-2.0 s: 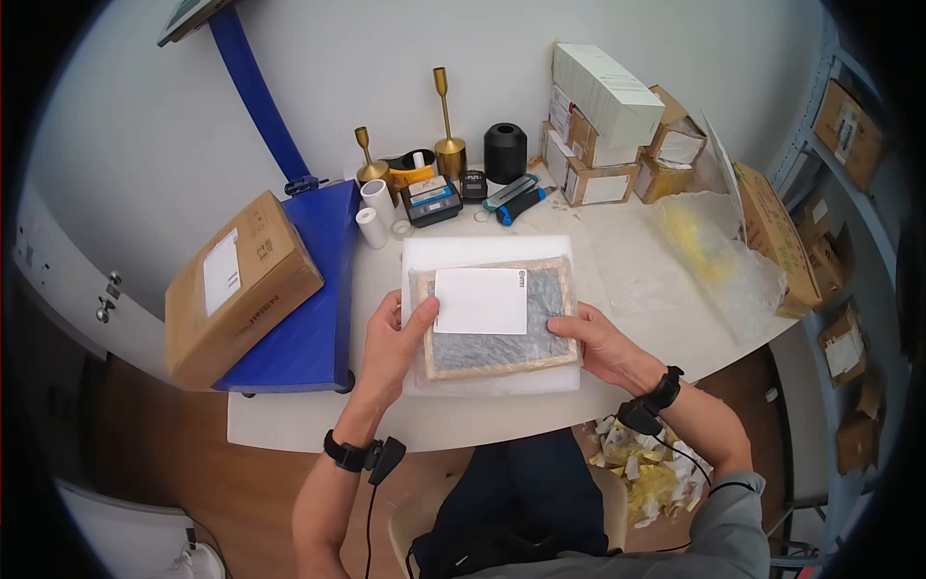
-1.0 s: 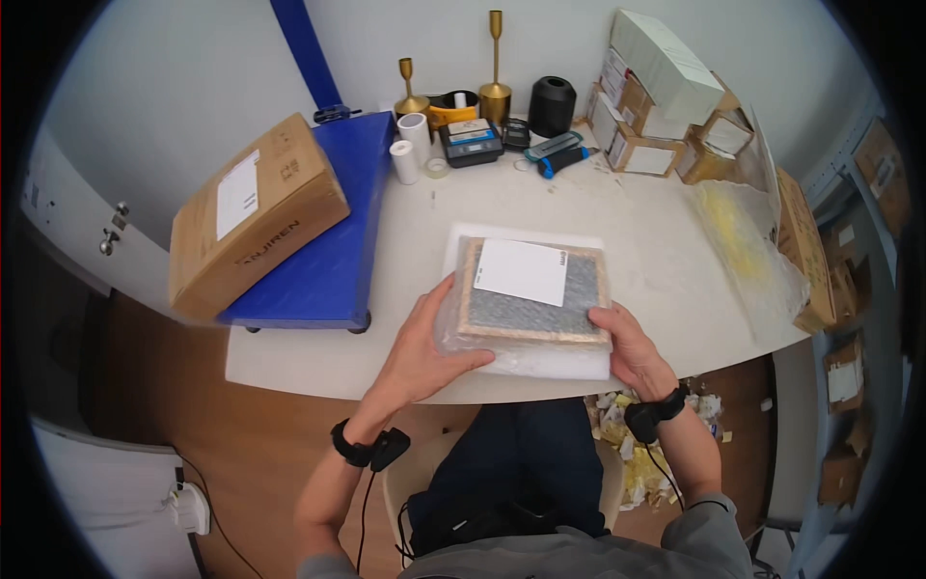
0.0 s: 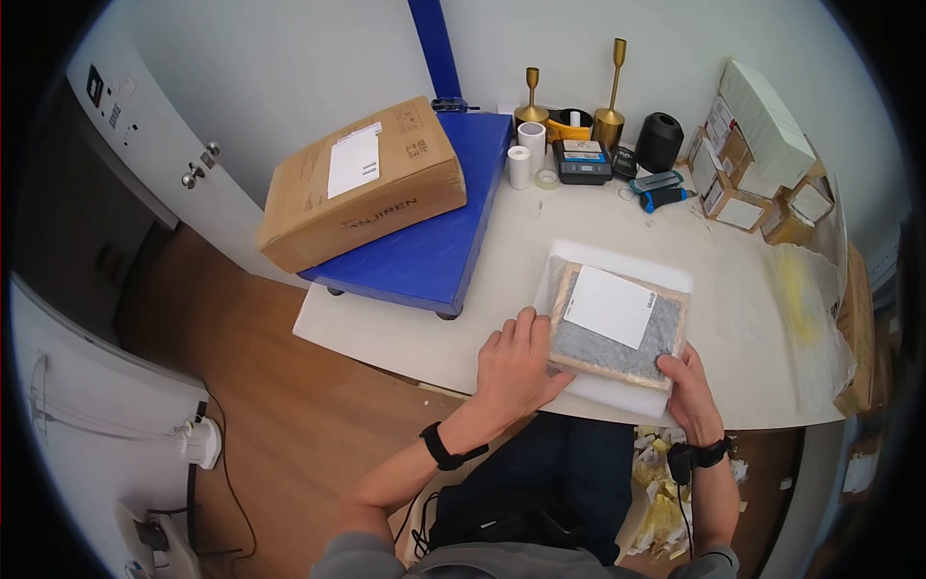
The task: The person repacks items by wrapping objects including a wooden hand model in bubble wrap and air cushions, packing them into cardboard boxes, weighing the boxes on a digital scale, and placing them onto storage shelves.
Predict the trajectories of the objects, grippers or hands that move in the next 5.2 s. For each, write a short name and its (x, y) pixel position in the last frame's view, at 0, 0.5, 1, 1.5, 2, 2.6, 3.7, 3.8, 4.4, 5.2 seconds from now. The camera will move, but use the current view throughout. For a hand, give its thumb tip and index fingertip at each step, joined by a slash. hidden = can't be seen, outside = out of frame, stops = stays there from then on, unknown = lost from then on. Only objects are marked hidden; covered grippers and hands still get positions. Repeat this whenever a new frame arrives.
plastic-wrapped wooden frame with white foam sheet: (615, 327) (609, 334) (610, 334) (628, 339) (678, 371) (738, 446) (686, 400) (684, 402) (682, 383) (663, 370)
brown cardboard box with white label: (365, 182) (365, 182) (376, 182) (445, 210) (565, 216) (645, 293) (624, 269) (624, 266) (616, 255) (608, 253)
left hand: (559, 372)/(542, 325) (296, 244)/(277, 186) (272, 219)/(288, 184) (345, 270)/(373, 235) (515, 222)/(523, 227) (655, 355)/(664, 348) (621, 381)/(675, 335) (619, 369)/(669, 326) (594, 367)/(656, 327) (579, 349)/(642, 309)
right hand: (658, 360)/(647, 332) (662, 361)/(651, 331) (660, 360)/(653, 330) (673, 367)/(665, 337) (718, 408)/(714, 378) (756, 493)/(760, 470) (717, 446)/(717, 416) (706, 450)/(719, 411) (711, 431)/(714, 401) (674, 421)/(692, 392)

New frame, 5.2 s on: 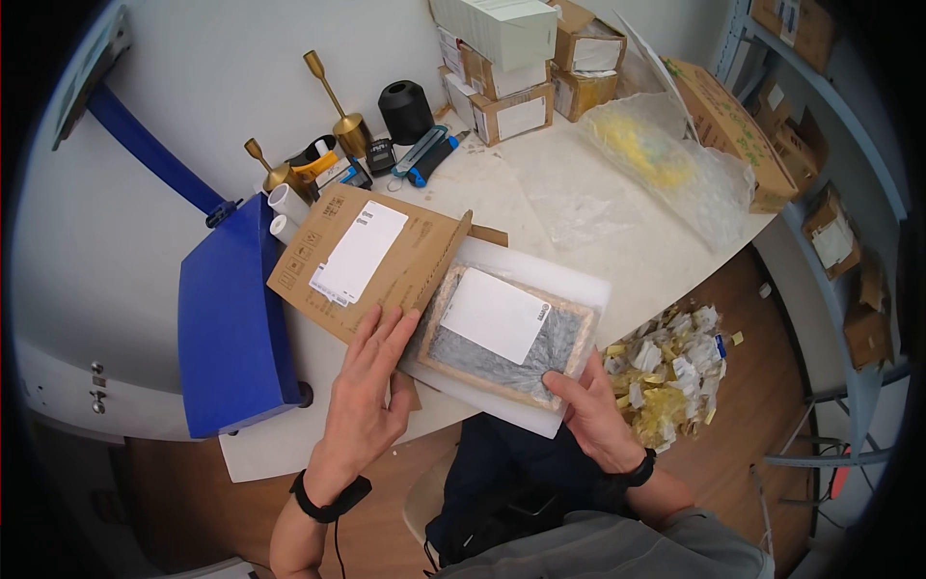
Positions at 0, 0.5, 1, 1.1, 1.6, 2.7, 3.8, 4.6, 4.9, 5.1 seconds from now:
plastic-wrapped wooden frame with white foam sheet: (505, 334) (500, 334) (480, 331) (483, 331) hidden hidden (188, 356) hidden hidden hidden
brown cardboard box with white label: (373, 271) (381, 275) (375, 274) (377, 275) (378, 280) (367, 282) (194, 317) stops
left hand: (388, 382)/(411, 314) (390, 375)/(407, 328) (398, 374)/(407, 329) (401, 374)/(409, 330) (408, 375)/(411, 331) (407, 379)/(403, 338) (153, 385)/(145, 368) (78, 414)/(61, 416) (81, 390)/(68, 390) (147, 386)/(131, 363)
right hand: (548, 376)/(559, 329) (522, 366)/(532, 325) (483, 351)/(479, 327) (477, 349)/(473, 328) (430, 328)/(421, 314) (487, 322)/(499, 283) (249, 330)/(237, 301) (471, 324)/(461, 300) (514, 313)/(506, 298) (514, 312)/(504, 298)

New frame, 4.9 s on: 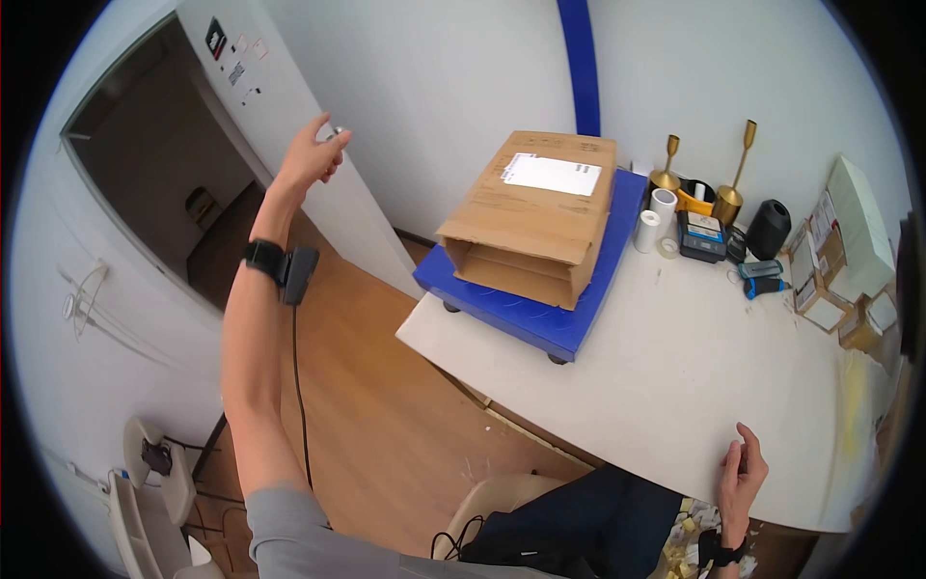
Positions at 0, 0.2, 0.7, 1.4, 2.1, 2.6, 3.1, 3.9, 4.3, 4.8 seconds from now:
left hand: (352, 132)/(325, 117) (459, 209)/(436, 171) (471, 245)/(479, 199) (486, 274)/(433, 217) (546, 269)/(445, 222) (537, 269)/(448, 218) (462, 273)/(398, 239) (453, 193)/(416, 164) (444, 66)/(412, 34) (461, 172)/(436, 158)
right hand: (738, 443)/(740, 428) (742, 442)/(742, 428) (736, 445)/(735, 434) (731, 447)/(733, 436) (731, 447)/(734, 436) (731, 446)/(731, 437) (732, 447)/(733, 437) (766, 463)/(771, 446) (756, 457)/(760, 441) (754, 458)/(758, 442)

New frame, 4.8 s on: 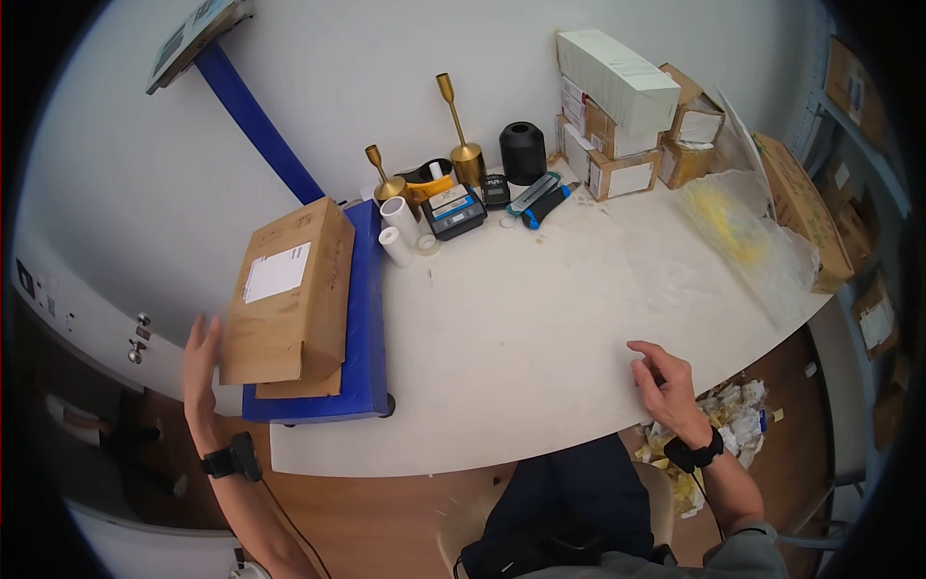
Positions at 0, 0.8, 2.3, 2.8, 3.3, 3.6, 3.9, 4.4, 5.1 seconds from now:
short brass candlestick: (386, 182) (386, 182) (386, 182) (386, 182) (386, 182) (386, 182) (384, 176) (397, 176) (379, 155)
left hand: (212, 319)/(197, 314) (238, 322)/(243, 314) (273, 424)/(256, 415) (276, 428)/(260, 418) (277, 430)/(264, 421) stops
right hand: (638, 363)/(632, 347) (637, 363)/(631, 350) (642, 362)/(637, 351) (643, 360)/(636, 356) (593, 268)/(582, 267) (432, 196)/(444, 179) (370, 192)/(392, 168) (392, 195)/(409, 183) (338, 187)/(354, 194)

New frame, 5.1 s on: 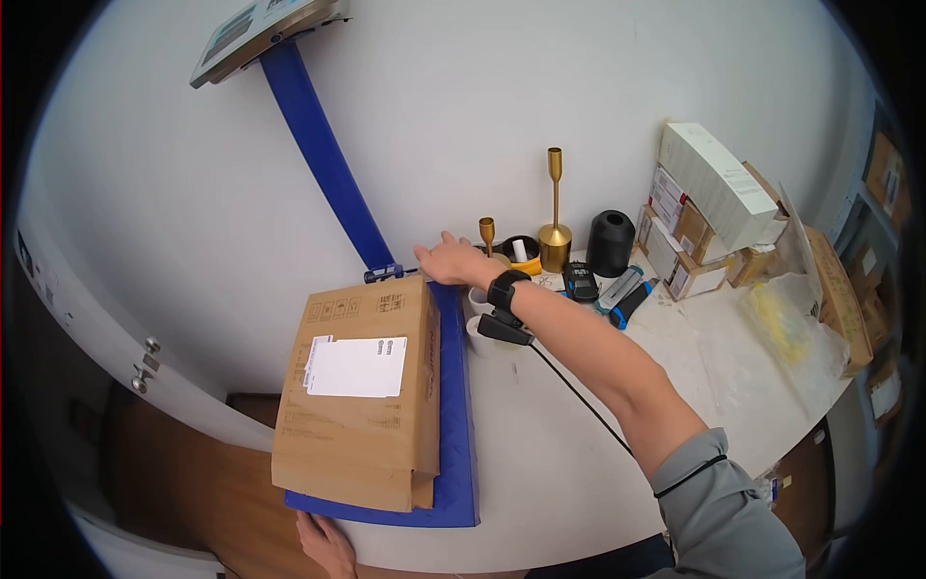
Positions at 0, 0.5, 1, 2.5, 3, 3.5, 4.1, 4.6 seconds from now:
round white holder with holes: hidden hidden (420, 265) (419, 258) (425, 247) (428, 257) (438, 260) (438, 260)
right hand: (416, 256)/(428, 262) (418, 246)/(428, 235) (431, 272)/(435, 261) (429, 275)/(434, 275) (440, 257)/(443, 250) (438, 257)/(441, 250) (563, 412)/(555, 399) (750, 448)/(729, 455)

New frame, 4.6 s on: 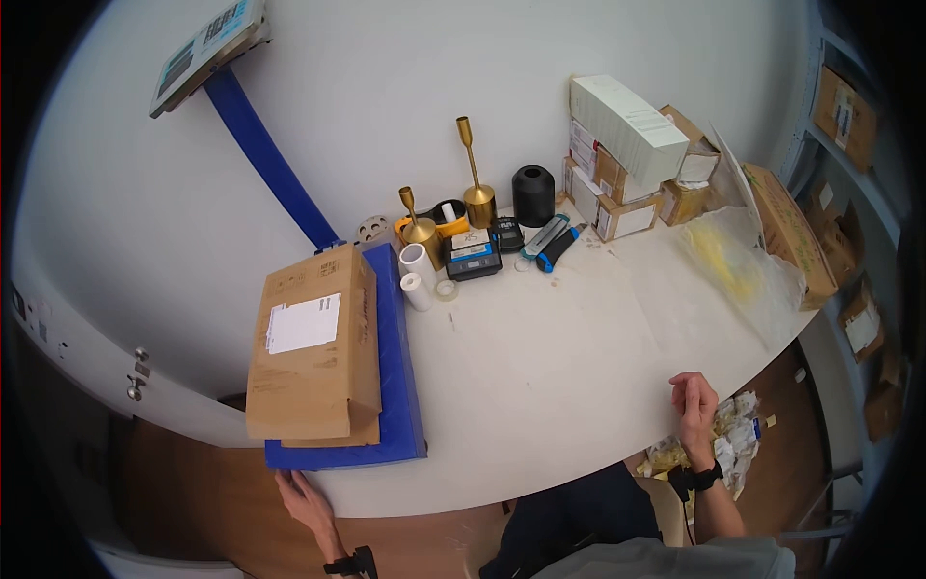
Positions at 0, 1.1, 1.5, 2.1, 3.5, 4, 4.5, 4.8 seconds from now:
left hand: (293, 471)/(280, 463) (533, 488)/(545, 432) (474, 476)/(479, 461) (475, 463)/(483, 457) (486, 463)/(497, 463) stops
right hand: (692, 375)/(672, 384) (549, 539)/(509, 483) (706, 351)/(718, 315) (706, 363)/(714, 330) (677, 540)/(681, 532) (734, 440)/(735, 423) (570, 224)/(570, 212) (565, 214)/(560, 200)

